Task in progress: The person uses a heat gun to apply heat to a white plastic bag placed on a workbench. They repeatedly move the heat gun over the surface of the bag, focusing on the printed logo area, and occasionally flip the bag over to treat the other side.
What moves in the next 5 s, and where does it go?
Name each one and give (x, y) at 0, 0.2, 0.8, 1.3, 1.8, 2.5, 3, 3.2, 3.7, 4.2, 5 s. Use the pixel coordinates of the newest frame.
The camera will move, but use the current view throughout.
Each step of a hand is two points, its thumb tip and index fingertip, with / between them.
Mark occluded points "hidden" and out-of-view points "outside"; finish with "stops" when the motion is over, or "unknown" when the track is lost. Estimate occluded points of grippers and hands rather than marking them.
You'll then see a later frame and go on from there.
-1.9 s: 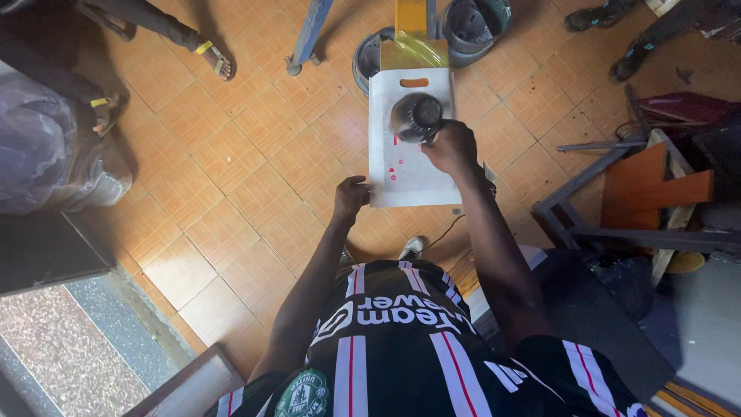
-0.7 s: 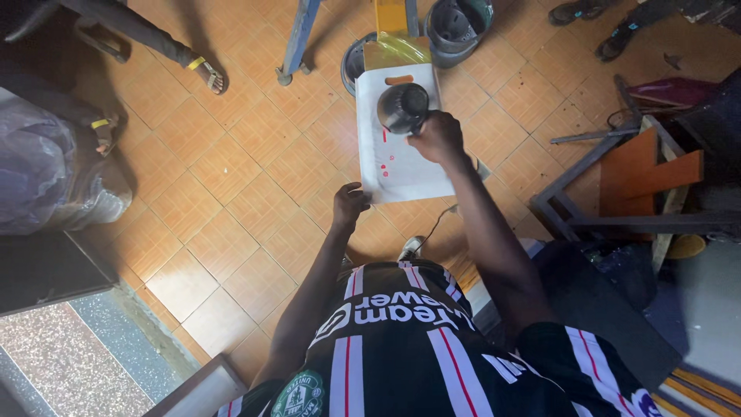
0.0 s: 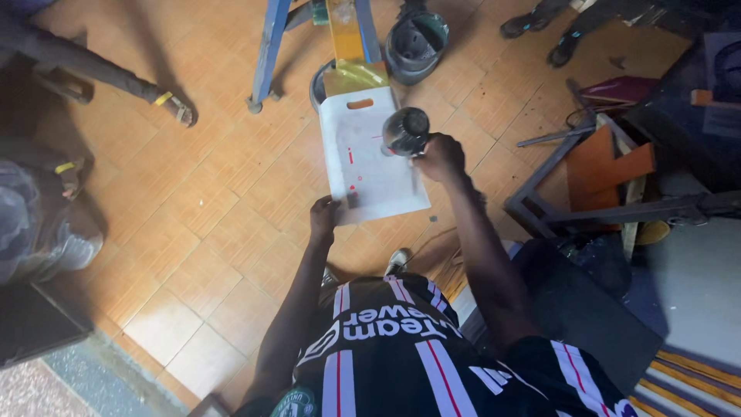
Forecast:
black hair dryer (heat gun): (405, 132) (408, 118) (385, 124) (355, 135) (359, 180) (392, 148) (391, 176) (390, 182) (410, 176) (410, 142) (341, 136)
white bag with red print: (373, 156) (372, 150) (367, 155) (365, 158) (364, 150) (353, 153) (256, 149) (256, 149) (256, 149) hidden hidden
white bag with red print: hidden hidden hidden hidden hidden hidden hidden hidden (527, 79) (527, 79) (338, 155)
left hand: (339, 201)/(336, 196) (338, 195)/(336, 193) (333, 202)/(333, 195) (333, 206)/(333, 201) (329, 204)/(326, 200) (374, 214)/(375, 211) (346, 182)/(368, 180) (343, 177)/(363, 175) (364, 185)/(373, 183) (347, 195)/(342, 195) (314, 204)/(315, 204)
right hand: (416, 157)/(420, 152) (416, 147)/(421, 142) (395, 153)/(400, 148) (372, 150)/(378, 149) (375, 201)/(383, 195) (396, 175)/(407, 170) (379, 204)/(384, 193) (378, 206)/(383, 201) (394, 204)/(401, 202) (415, 167)/(420, 166) (349, 160)/(360, 156)

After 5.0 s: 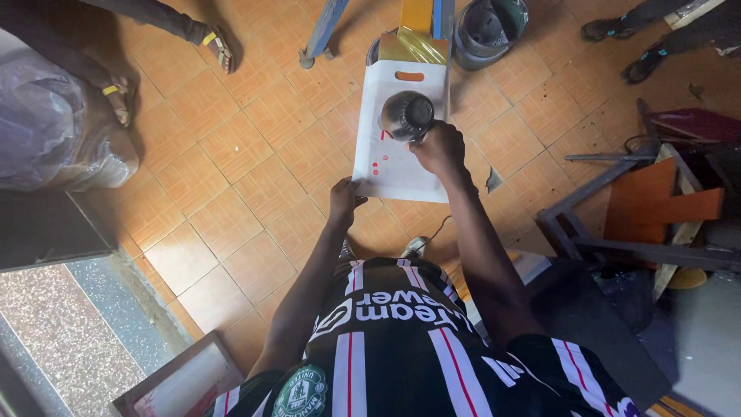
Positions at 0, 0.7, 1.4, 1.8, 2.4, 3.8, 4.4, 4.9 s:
black hair dryer (heat gun): (408, 116) (422, 144) (432, 172) (433, 150) (475, 106) (472, 108) (425, 123) (429, 162)
white bag with red print: (402, 136) (418, 129) (425, 132) (426, 132) (429, 132) (428, 133) (425, 135) (422, 130)
left hand: (359, 178)/(359, 177) (369, 179)/(366, 176) (375, 188)/(368, 180) (378, 192)/(368, 181) (374, 188)/(370, 184) stops
right hand: (410, 142)/(422, 141) (431, 166)/(440, 165) (437, 192)/(450, 193) (436, 170)/(445, 172) (475, 139)/(483, 132) (476, 141)/(482, 134) (433, 151)/(441, 143) (436, 185)/(447, 182)

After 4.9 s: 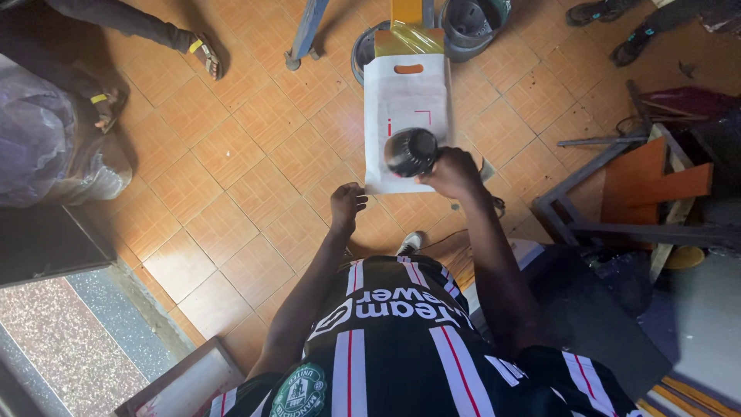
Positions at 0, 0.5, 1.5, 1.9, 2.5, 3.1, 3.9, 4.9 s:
black hair dryer (heat gun): (411, 153) (424, 152) (446, 181) (480, 173) (471, 123) (398, 106) (379, 149) (404, 142)
white bag with red print: hidden hidden (704, 43) (704, 43) (704, 43) (391, 127) (382, 122) (400, 121)
left hand: (359, 188)/(357, 185) (357, 173)/(360, 169) (405, 177)/(406, 167) (417, 183)/(424, 173) (395, 176)/(391, 170) (357, 175)/(355, 173) (342, 173)/(345, 172) (348, 176)/(350, 173)
right hand: (419, 176)/(430, 173) (417, 177)/(428, 164) (419, 201)/(426, 202) (451, 192)/(460, 193) (471, 152)/(476, 155) (405, 130)/(417, 125) (383, 173)/(400, 169) (417, 162)/(426, 162)

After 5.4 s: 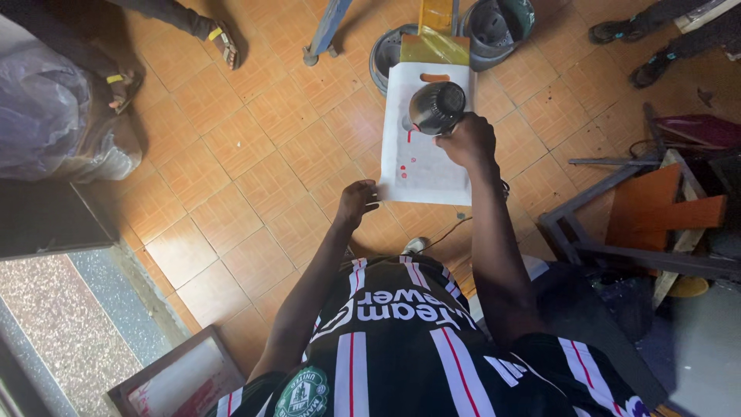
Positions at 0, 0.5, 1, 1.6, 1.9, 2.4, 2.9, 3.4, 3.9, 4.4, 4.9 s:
black hair dryer (heat gun): (437, 108) (475, 104) (479, 118) (477, 105) (460, 100) (455, 105) (427, 157) (432, 161) (441, 174) (501, 146) (421, 119)
white bag with red print: hidden hidden hidden hidden hidden hidden hidden hidden (665, 93) (665, 93) (418, 142)
left hand: (376, 188)/(375, 182) (379, 192)/(374, 185) (382, 191)/(378, 185) (380, 192)/(375, 186) (381, 192)/(376, 186) (378, 190)/(377, 187) (348, 178)/(345, 176) (400, 171)/(409, 174) (414, 173)/(418, 171) (410, 186)/(409, 181) (359, 181)/(361, 180)
right hand: (440, 137)/(451, 133) (476, 136)/(482, 130) (485, 148)/(490, 144) (485, 137)/(489, 130) (465, 132)/(470, 124) (456, 136)/(466, 129) (435, 183)/(443, 179) (414, 187)/(419, 176) (413, 201)/(418, 200) (485, 175)/(497, 174) (424, 151)/(438, 144)

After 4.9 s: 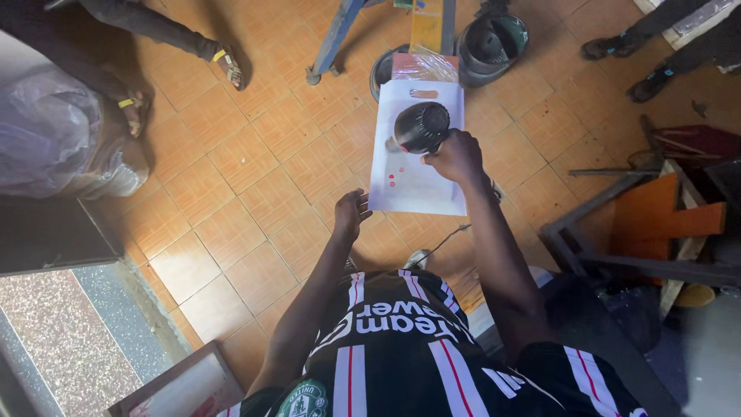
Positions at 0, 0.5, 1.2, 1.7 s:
black hair dryer (heat gun): (420, 127) (423, 127) (427, 127) (427, 173)
right hand: (424, 158)/(437, 152) (432, 156)/(441, 148) (437, 157)/(445, 148) (434, 194)/(445, 194)

